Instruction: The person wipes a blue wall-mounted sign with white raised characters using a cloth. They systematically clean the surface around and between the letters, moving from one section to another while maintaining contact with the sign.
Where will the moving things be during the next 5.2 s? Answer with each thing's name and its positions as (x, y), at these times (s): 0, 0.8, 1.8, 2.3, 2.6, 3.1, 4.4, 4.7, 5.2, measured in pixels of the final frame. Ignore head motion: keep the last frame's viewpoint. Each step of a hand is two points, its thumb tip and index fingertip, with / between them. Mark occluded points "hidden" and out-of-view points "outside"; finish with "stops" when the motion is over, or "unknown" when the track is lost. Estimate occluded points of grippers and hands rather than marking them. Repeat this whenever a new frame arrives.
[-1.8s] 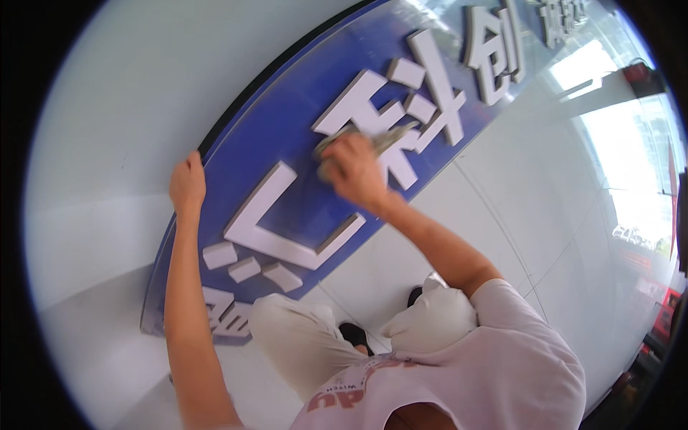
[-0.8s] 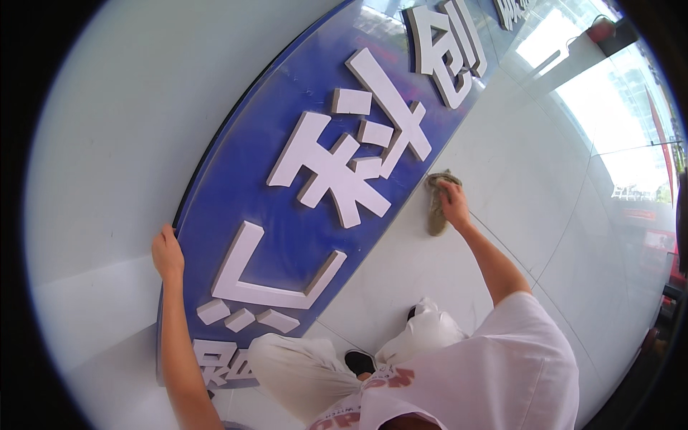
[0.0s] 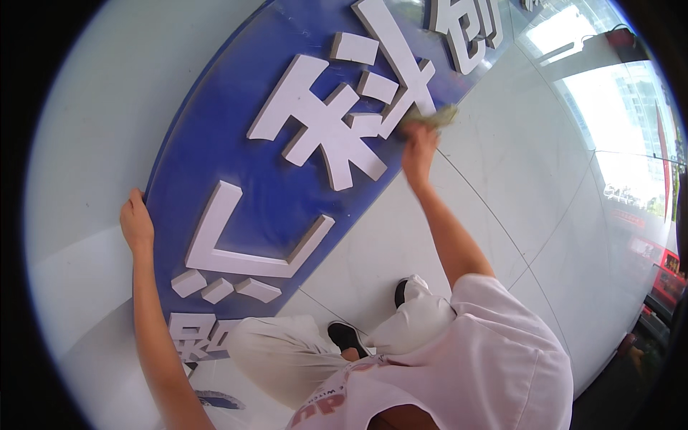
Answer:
olive-green cleaning cloth: (430, 119) (375, 171) (215, 130) (304, 200) (289, 182) (251, 240) (370, 194) (283, 161) (345, 187)
left hand: (133, 189)/(142, 201) (143, 185)/(150, 198) (128, 249)/(143, 251) (128, 241)/(150, 251) (129, 248)/(150, 256) (130, 242)/(144, 246) (131, 247)/(140, 252) (131, 243)/(140, 246) (130, 250)/(137, 254)
right hand: (413, 144)/(407, 129) (377, 164)/(377, 142) (221, 148)/(192, 128) (314, 211)/(290, 208) (296, 181)/(287, 155) (274, 244)/(251, 239) (373, 188)/(351, 174) (313, 175)/(276, 170) (366, 205)/(344, 191)

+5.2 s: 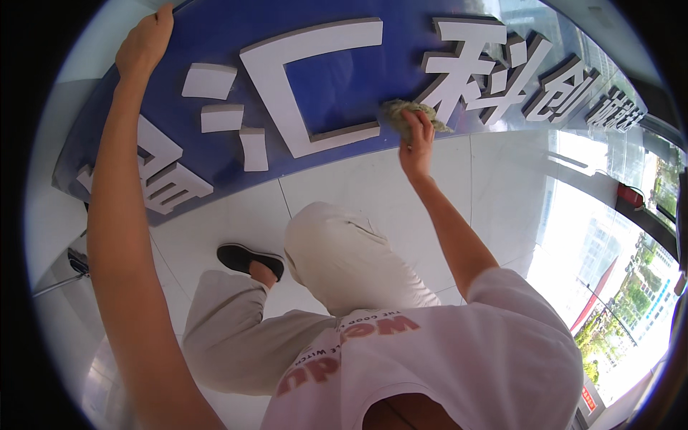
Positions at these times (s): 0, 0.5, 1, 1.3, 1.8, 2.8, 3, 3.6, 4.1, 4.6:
olive-green cleaning cloth: (409, 117) (414, 127) (400, 147) (270, 171) (362, 133) (362, 87) (388, 13) outside (227, 55) (263, 129)
left hand: (165, 9)/(156, 26) (167, 2)/(158, 28) outside/(158, 17) outside/(163, 9) outside/(162, 7) outside/(177, 16) outside/(187, 9) (102, 67)/(115, 73) (108, 63)/(117, 71) (105, 65)/(111, 74)
right hand: (410, 144)/(410, 120) (415, 143)/(426, 123) (403, 154)/(417, 143) (275, 185)/(283, 167) (359, 142)/(373, 137) (376, 86)/(394, 67) (339, 26)/(354, 11) (221, 36)/(208, 4) (237, 76)/(241, 48) (258, 150)/(267, 125)

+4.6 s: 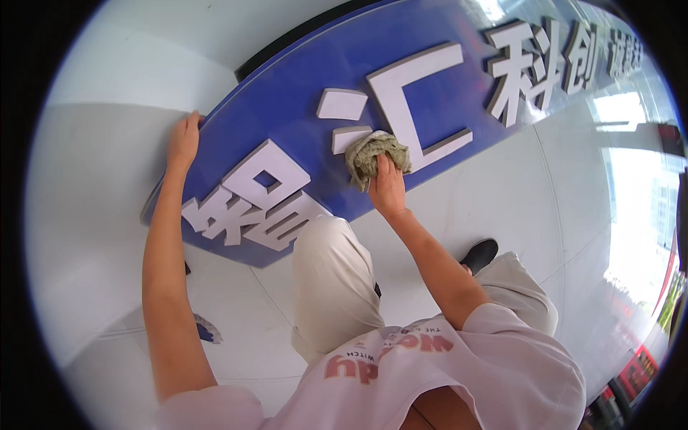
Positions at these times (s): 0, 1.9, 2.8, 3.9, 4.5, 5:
olive-green cleaning cloth: (374, 156) (386, 167) (433, 135) (477, 79) (444, 131) (388, 192)
left hand: (193, 111)/(198, 123) (175, 116)/(180, 124) (174, 121)/(178, 128) (180, 115)/(185, 124) (166, 122)/(174, 127) (168, 119)/(176, 125)
right hand: (372, 176)/(378, 151) (378, 176)/(386, 161) (409, 152)/(415, 136) (458, 88)/(470, 68) (437, 156)/(432, 140) (370, 207)/(378, 191)

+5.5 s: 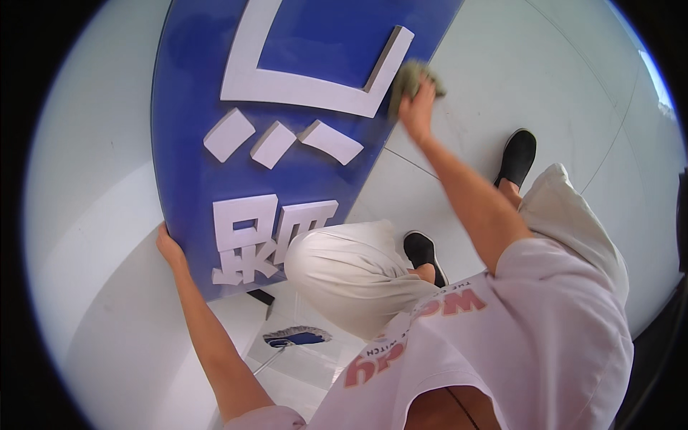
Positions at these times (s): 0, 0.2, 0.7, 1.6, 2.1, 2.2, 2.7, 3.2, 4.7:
olive-green cleaning cloth: (413, 84) (363, 194) (324, 164) (267, 131) (277, 135) (282, 142) (292, 134) (192, 164) (176, 200)
left hand: (160, 224)/(170, 220) (161, 221)/(171, 216) (165, 215)/(173, 215) (307, 144)/(270, 128) (278, 158)/(267, 138) (271, 177)/(261, 157) (300, 147)/(292, 123) (175, 180)/(162, 192) (195, 189)/(170, 191)
right hand: (405, 93)/(416, 72) (363, 207)/(358, 186) (338, 175)/(322, 162) (124, 50)/(106, 48) (163, 36)/(176, 26) (159, 41)/(175, 30) (166, 35)/(182, 24) (158, 30)/(175, 16) (174, 3)/outside

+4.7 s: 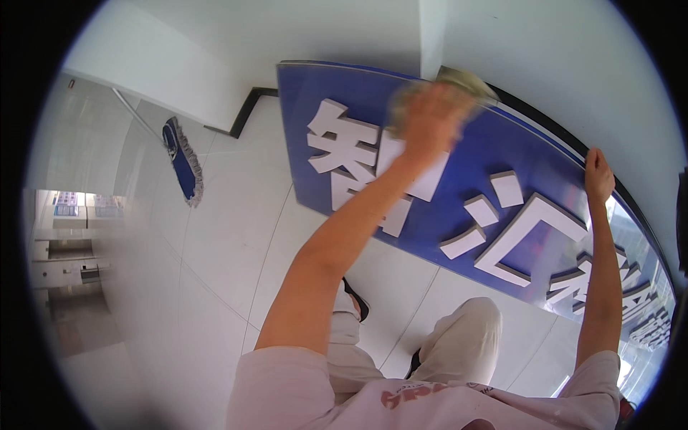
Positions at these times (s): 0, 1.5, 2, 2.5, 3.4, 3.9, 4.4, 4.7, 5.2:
olive-green cleaning cloth: (446, 97) (267, 98) (292, 138) (306, 139) (330, 187) (333, 211) (320, 178) (313, 174) (308, 172)
left hand: (451, 121)/(465, 100) (259, 88)/(262, 96) (305, 122)/(300, 116) (290, 114)/(286, 108) (333, 183)/(328, 175) (329, 195)/(322, 190) (315, 172)/(312, 166) (330, 166)/(320, 152) (306, 163)/(305, 153)
right hand: (591, 149)/(592, 156) (590, 150)/(590, 157) (597, 149)/(595, 159) (602, 149)/(600, 160) (606, 150)/(604, 159) (601, 146)/(598, 156) stops

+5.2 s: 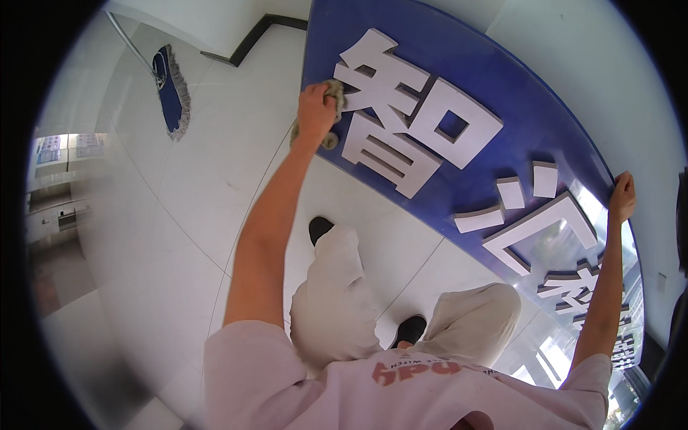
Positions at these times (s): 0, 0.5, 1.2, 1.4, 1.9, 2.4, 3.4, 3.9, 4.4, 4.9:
olive-green cleaning cloth: (327, 107) (318, 114) (375, 108) (404, 110) (396, 127) (431, 137) (446, 151) (433, 158) (444, 158) (449, 176)
left hand: (327, 97)/(328, 87) (314, 102)/(312, 94) (373, 82)/(369, 75) (391, 109)/(378, 88) (397, 124)/(393, 93) (422, 113)/(414, 92) (438, 161)/(436, 126) (426, 158)/(440, 134) (439, 156)/(444, 134) (460, 188)/(462, 176)

